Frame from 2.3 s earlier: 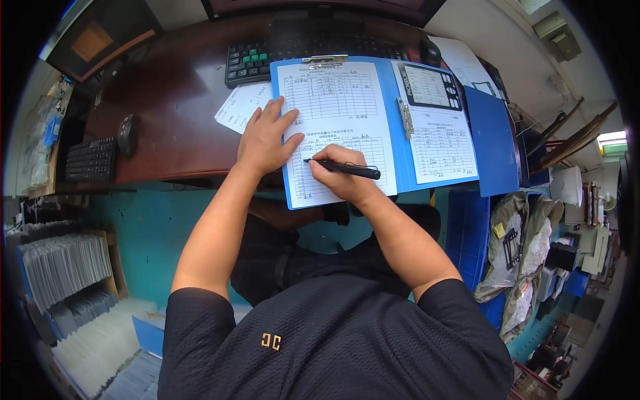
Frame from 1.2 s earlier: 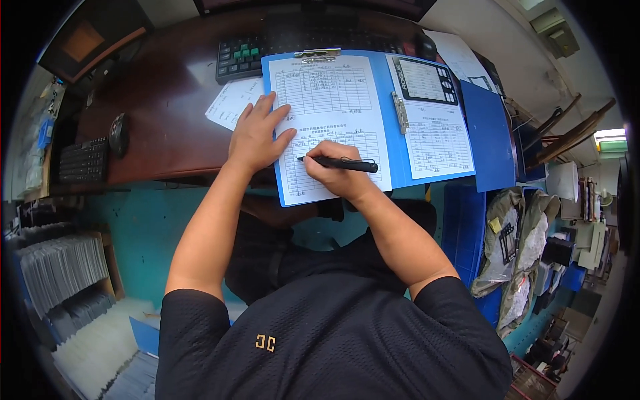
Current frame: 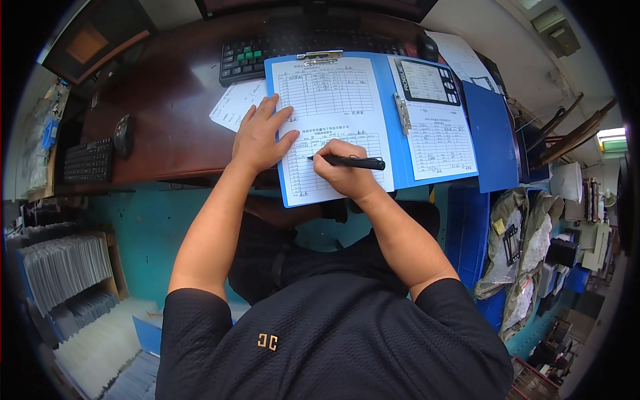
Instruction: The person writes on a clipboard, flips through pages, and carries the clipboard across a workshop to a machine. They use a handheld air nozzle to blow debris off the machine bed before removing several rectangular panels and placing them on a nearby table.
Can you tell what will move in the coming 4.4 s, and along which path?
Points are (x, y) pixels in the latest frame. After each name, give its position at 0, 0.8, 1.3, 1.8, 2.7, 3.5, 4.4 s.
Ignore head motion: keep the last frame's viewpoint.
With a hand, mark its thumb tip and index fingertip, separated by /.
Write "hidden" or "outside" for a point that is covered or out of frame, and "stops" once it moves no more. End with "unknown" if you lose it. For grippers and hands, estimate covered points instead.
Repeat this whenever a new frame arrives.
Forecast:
black pen: (349, 161) (362, 159) (370, 159) (365, 162) (373, 160) (374, 160) (378, 159)
right hand: (318, 158)/(321, 160) (329, 157)/(332, 154) (338, 156)/(340, 153) (334, 159)/(336, 155) (341, 156)/(343, 156) (344, 155)/(347, 156) (348, 154)/(351, 155)

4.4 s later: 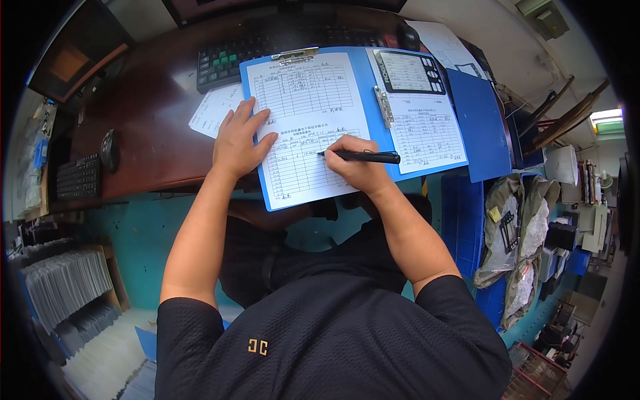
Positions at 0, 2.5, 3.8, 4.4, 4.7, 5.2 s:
black pen: (361, 156) (440, 232) hidden hidden hidden hidden
light blue clipboard folder with forms: (351, 121) (351, 121) (351, 121) (393, 115) (411, 101) (453, 73)
dark blue folder with protruding drawing: (481, 123) (481, 123) (481, 123) (467, 124) (513, 161) (483, 333)
right hand: (330, 153)/(332, 154) (451, 225)/(413, 214) (388, 233)/(379, 196) (500, 150)/(508, 153) (542, 197)/(538, 184) (483, 360)/(489, 357)

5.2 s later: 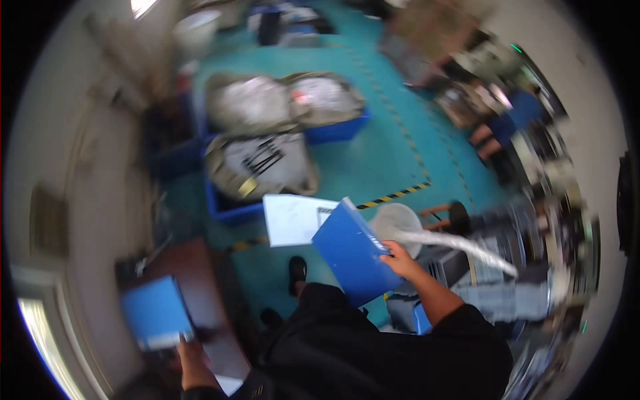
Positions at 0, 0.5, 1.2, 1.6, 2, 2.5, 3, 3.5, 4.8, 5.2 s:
light blue clipboard folder with forms: (158, 313) hidden hidden hidden (140, 310) (140, 310) (140, 310) (140, 310) hidden hidden
dark blue folder with protruding drawing: (355, 252) (413, 223) (443, 150) (470, 124) (485, 131) (510, 158) (523, 191) (536, 234) (532, 352) (526, 372)
left hand: (210, 286)/(205, 285) (310, 233)/(305, 233) (396, 129)/(391, 130) (443, 116)/(437, 123) (472, 117)/(471, 124) (505, 146)/(503, 154) (525, 179)/(524, 184) (539, 224)/(539, 226) (533, 306)/(532, 303) (531, 344)/(530, 343)
right hand: (380, 256)/(380, 241) (426, 230)/(427, 220) (454, 158)/(456, 155) (480, 133)/(480, 133) (497, 137)/(496, 136) (520, 163)/(519, 165) (531, 209)/(527, 212) (510, 229)/(502, 224) (536, 351)/(536, 350) (529, 371)/(529, 370)

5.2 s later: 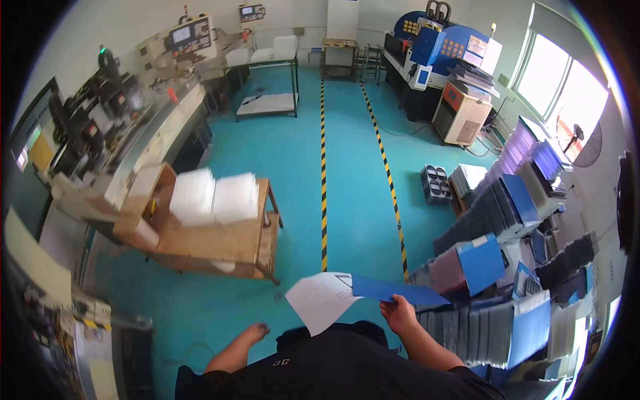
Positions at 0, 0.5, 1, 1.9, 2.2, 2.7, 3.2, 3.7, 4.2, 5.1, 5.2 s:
dark blue folder with protruding drawing: (393, 291) (374, 179) (355, 108) (341, 68) (338, 64) (363, 38) stops
orange air blow gun: hidden (398, 42) (398, 42) (398, 42) (398, 42) (398, 42) (398, 42) (398, 42) (400, 37) (381, 37) (381, 36)
left hand: (272, 325)/(270, 327) (283, 208)/(284, 211) (290, 121)/(288, 125) (304, 74)/(304, 76) (310, 58)/(310, 61) (320, 54)/(318, 57) (332, 48)/(330, 50) (341, 47)/(340, 48) (354, 45)/(354, 46) (380, 44)/(381, 46) (378, 42)/(379, 45)
right hand: (395, 294)/(388, 295) (375, 160)/(371, 163) (352, 89)/(350, 90) (337, 57)/(336, 59) (337, 56)/(335, 57) (337, 56)/(339, 58) (369, 58)/(370, 60) (370, 58)/(372, 60) (400, 41)/(401, 42) (379, 37)/(380, 40) (379, 35)/(380, 38)

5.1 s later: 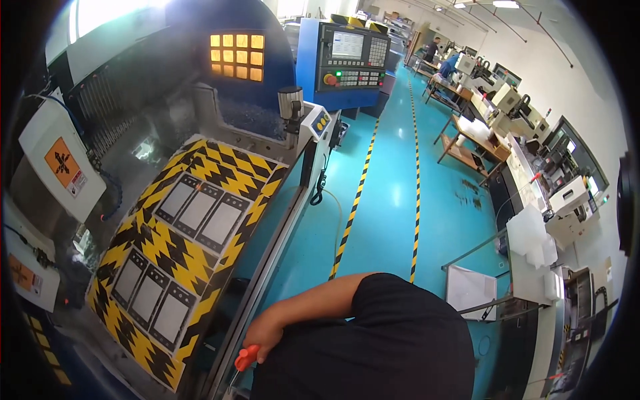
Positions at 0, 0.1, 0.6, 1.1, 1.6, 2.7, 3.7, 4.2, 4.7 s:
orange air blow gun: (247, 357) (247, 361) (244, 298) (204, 288) (157, 293) (123, 271) (162, 265) (178, 255) (262, 221)
left hand: (217, 392)/(215, 385) outside/(218, 397) (197, 380)/(181, 381) (197, 380)/(182, 382) (197, 378)/(184, 382) (196, 377)/(188, 383) (195, 377)/(187, 381) (197, 379)/(189, 382) (195, 380)/(183, 382)
right hand: (265, 363)/(256, 353) (264, 365)/(258, 357) (259, 315)/(239, 286) (220, 292)/(215, 270) (177, 292)/(174, 269) (137, 277)/(142, 259) (178, 266)/(179, 250) (206, 242)/(187, 228) (285, 222)/(280, 206)

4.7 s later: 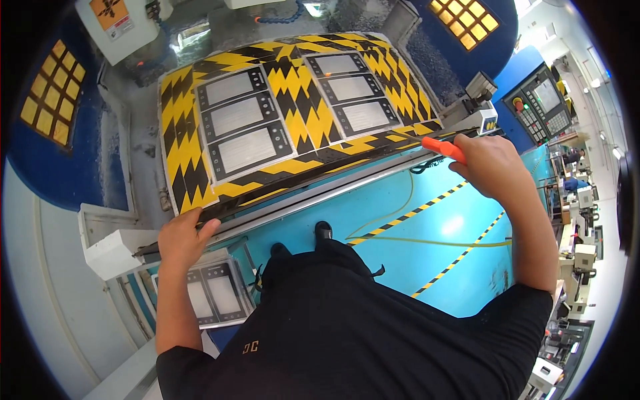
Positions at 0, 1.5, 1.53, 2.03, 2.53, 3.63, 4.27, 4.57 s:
orange air blow gun: (444, 150) (415, 81) (421, 79) (407, 57) (378, 93) (408, 133) (326, 145) (404, 97)
left hand: (217, 222)/(198, 214) (188, 189)/(178, 199) (188, 188)/(178, 198) (190, 189)/(175, 193) (187, 193)/(172, 196) (207, 150)/(206, 164) (204, 156)/(202, 170) (204, 159)/(202, 169)
right hand: (458, 169)/(466, 154) (425, 96)/(429, 88) (427, 94)/(432, 86) (409, 74)/(414, 71) (388, 99)/(395, 90) (418, 155)/(423, 142) (346, 142)/(349, 128) (404, 110)/(414, 106)

